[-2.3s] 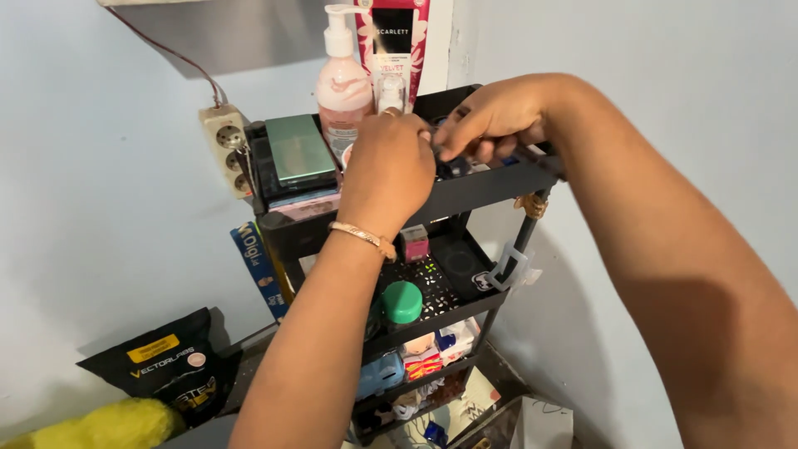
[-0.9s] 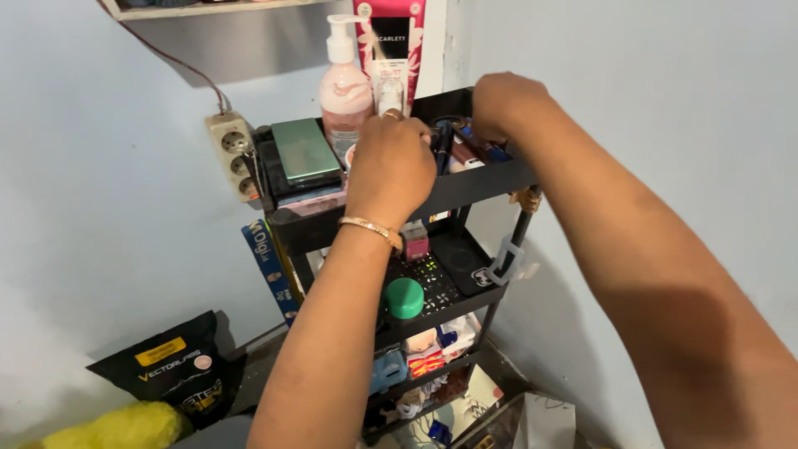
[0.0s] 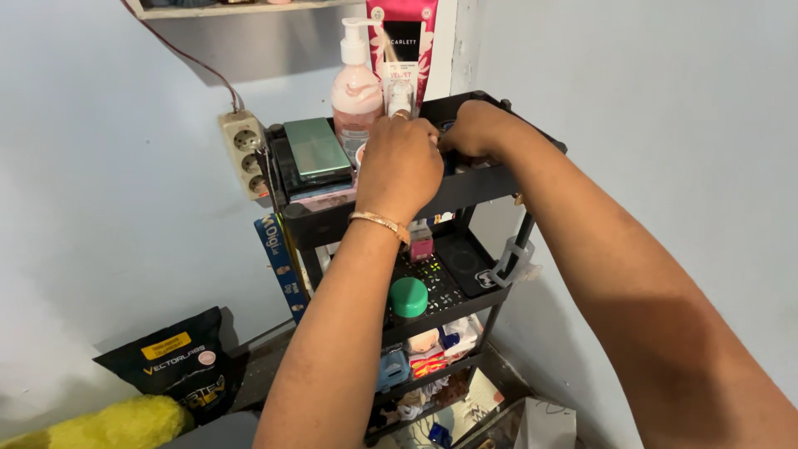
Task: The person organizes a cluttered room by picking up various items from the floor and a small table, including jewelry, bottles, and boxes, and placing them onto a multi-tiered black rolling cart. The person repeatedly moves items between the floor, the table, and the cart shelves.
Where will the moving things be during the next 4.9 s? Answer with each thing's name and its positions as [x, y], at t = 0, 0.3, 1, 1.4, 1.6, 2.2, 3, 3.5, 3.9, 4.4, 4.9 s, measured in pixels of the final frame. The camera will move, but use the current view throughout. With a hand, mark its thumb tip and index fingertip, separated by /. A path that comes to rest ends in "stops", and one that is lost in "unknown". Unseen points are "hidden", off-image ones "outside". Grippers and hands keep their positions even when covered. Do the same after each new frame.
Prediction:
left hand: [428, 140]/[433, 142] [427, 143]/[432, 143] [546, 253]/[551, 228] [642, 444]/[646, 430] outside outside outside outside outside outside outside
right hand: [442, 148]/[465, 155] [475, 150]/[478, 142] [610, 241]/[605, 228] outside outside outside outside outside outside outside outside

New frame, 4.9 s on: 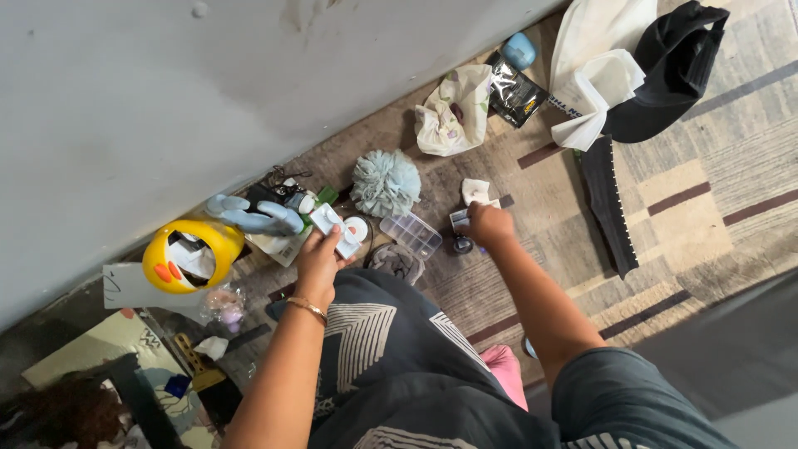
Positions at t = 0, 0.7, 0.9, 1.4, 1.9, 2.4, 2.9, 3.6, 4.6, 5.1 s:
false eyelash box: [334, 231] [325, 237] [321, 240] [310, 270] [288, 313] [225, 330] outside hidden hidden hidden
purple cosmetic tube: hidden hidden hidden [352, 224] [356, 239] [362, 256] [151, 416] hidden hidden hidden
black eyelash curlers: [461, 241] [462, 242] [462, 245] [344, 195] [343, 206] [342, 217] [123, 279] hidden hidden hidden
left hand: [336, 227]/[341, 221] [325, 234]/[331, 227] [321, 238]/[327, 230] [307, 268]/[314, 262] [285, 310]/[294, 309] [220, 329]/[229, 321] outside unknown
right hand: [459, 227]/[474, 215] [460, 250]/[469, 234] [455, 251]/[465, 241] [329, 210]/[343, 197] [332, 212]/[336, 208] [335, 239]/[343, 232] [74, 374]/[53, 318] unknown

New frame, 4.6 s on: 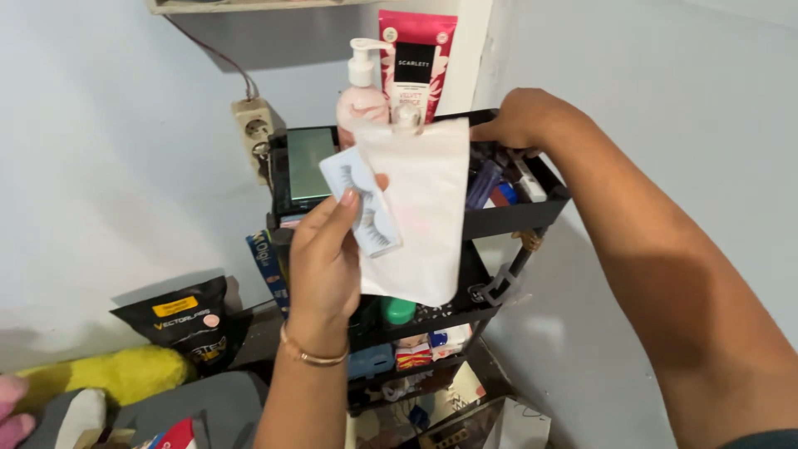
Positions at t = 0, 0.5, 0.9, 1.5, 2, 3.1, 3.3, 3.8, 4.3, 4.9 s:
false eyelash box: [360, 201] [395, 104] [478, 114] [468, 138] [456, 168] hidden hidden hidden hidden hidden
white plastic pouch: [415, 210] [449, 117] [555, 72] [567, 99] [545, 222] [409, 347] [419, 330] hidden hidden hidden
left hand: [349, 195]/[377, 181] [399, 98]/[417, 97] [475, 111]/[460, 110] [482, 111]/[480, 101] [536, 236]/[539, 211] [399, 423]/[395, 399] [393, 406]/[392, 381] [397, 322]/[399, 313] stops
right hand: [467, 137]/[514, 151] [495, 69]/[477, 87] [580, 61]/[578, 59] [594, 81]/[591, 80] [657, 224]/[615, 213] [419, 365]/[430, 368] [427, 345]/[431, 347] [439, 304]/[439, 299] [402, 286]/[404, 283] [410, 274]/[412, 270]

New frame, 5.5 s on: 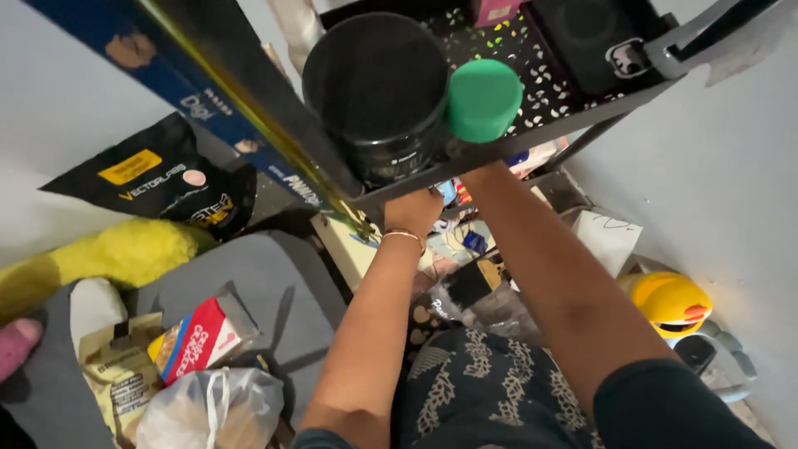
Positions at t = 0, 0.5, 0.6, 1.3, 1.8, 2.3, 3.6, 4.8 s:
clear plastic compartment box: hidden hidden hidden outside outside outside [737, 59] [576, 6]
left hand: [433, 188]/[426, 183] [425, 195]/[421, 202] [423, 197]/[419, 202] [421, 190]/[412, 181] [613, 311]/[620, 270] [707, 407]/[717, 374] [687, 81]/outside [549, 16]/[527, 20]
right hand: [430, 112]/[432, 104] [416, 113]/[418, 104] [417, 114]/[418, 105] [466, 181]/[468, 167] [635, 312]/[647, 295] outside outside/[788, 260] [675, 315]/[645, 281]

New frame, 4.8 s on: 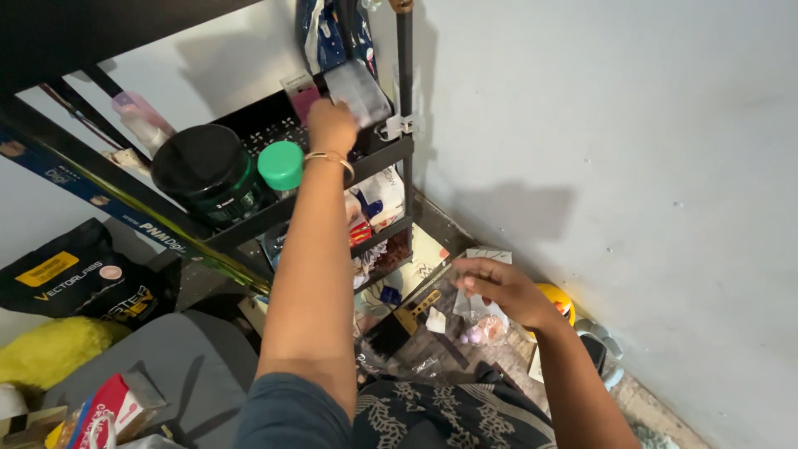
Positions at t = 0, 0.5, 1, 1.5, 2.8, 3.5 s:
clear plastic compartment box: [358, 94] [356, 101] [373, 98] [377, 96] hidden hidden
puffy light blue headband: [600, 355] [600, 355] [600, 355] [600, 355] [563, 269] [351, 277]
left hand: [348, 102]/[339, 106] [354, 108]/[339, 97] [376, 110]/[350, 103] [391, 131]/[376, 102] [532, 320]/[538, 336] [313, 309]/[305, 280]
right hand: [466, 282]/[455, 265] [463, 287]/[452, 272] [464, 287]/[454, 272] [474, 296]/[466, 279] [604, 297]/[599, 289] [379, 290]/[379, 252]

